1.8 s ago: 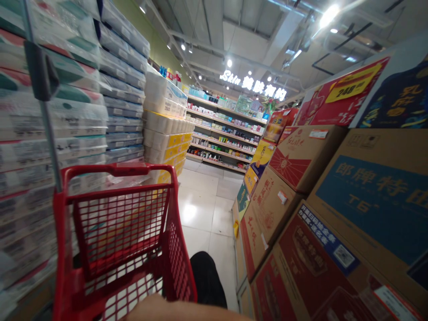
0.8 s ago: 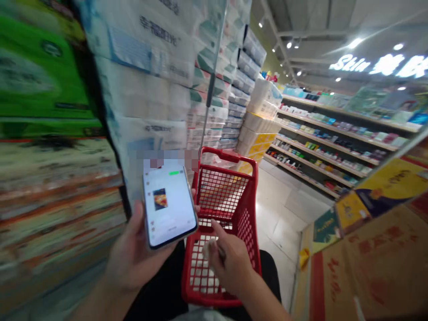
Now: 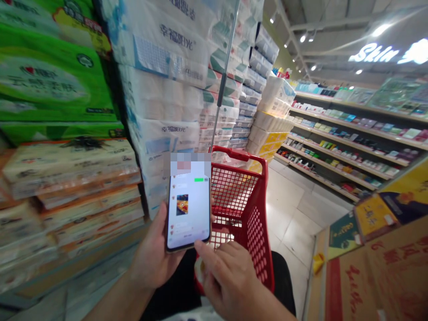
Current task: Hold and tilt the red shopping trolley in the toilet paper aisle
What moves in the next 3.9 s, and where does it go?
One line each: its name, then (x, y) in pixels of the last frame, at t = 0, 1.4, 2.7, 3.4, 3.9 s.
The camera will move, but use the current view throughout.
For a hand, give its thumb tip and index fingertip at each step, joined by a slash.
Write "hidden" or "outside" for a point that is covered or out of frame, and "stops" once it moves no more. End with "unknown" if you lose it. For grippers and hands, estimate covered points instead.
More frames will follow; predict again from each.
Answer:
smartphone: (189, 202) (183, 204) (186, 205) (186, 211) (190, 218)
crumpled pale cloth: (199, 270) (198, 268) (195, 271) (219, 232) (218, 225)
left hand: (169, 204)/(194, 194) (163, 204)/(188, 196) (168, 206)/(190, 198) (167, 210)/(191, 204) (171, 215)/(190, 208)
right hand: (209, 272)/(197, 243) (208, 271)/(196, 245) (207, 269)/(193, 246) (224, 233)/(216, 207) (221, 221)/(211, 194)

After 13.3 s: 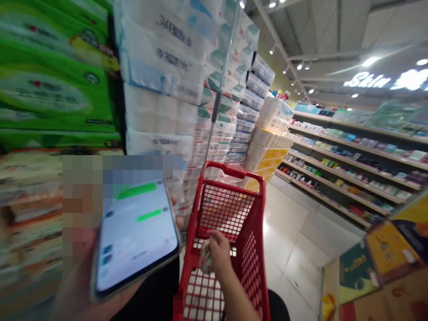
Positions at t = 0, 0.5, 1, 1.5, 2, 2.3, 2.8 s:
smartphone: hidden (171, 208) (180, 212) (180, 213) (180, 212) (182, 214) (183, 220)
crumpled pale cloth: (206, 257) (199, 265) (191, 265) (191, 269) (191, 267) (198, 259) (194, 279)
right hand: (208, 241)/(206, 235) (201, 266)/(202, 241) (195, 266)/(189, 241) (195, 267)/(189, 243) (195, 268)/(189, 244) (201, 261)/(203, 233) (186, 257)/(182, 244)

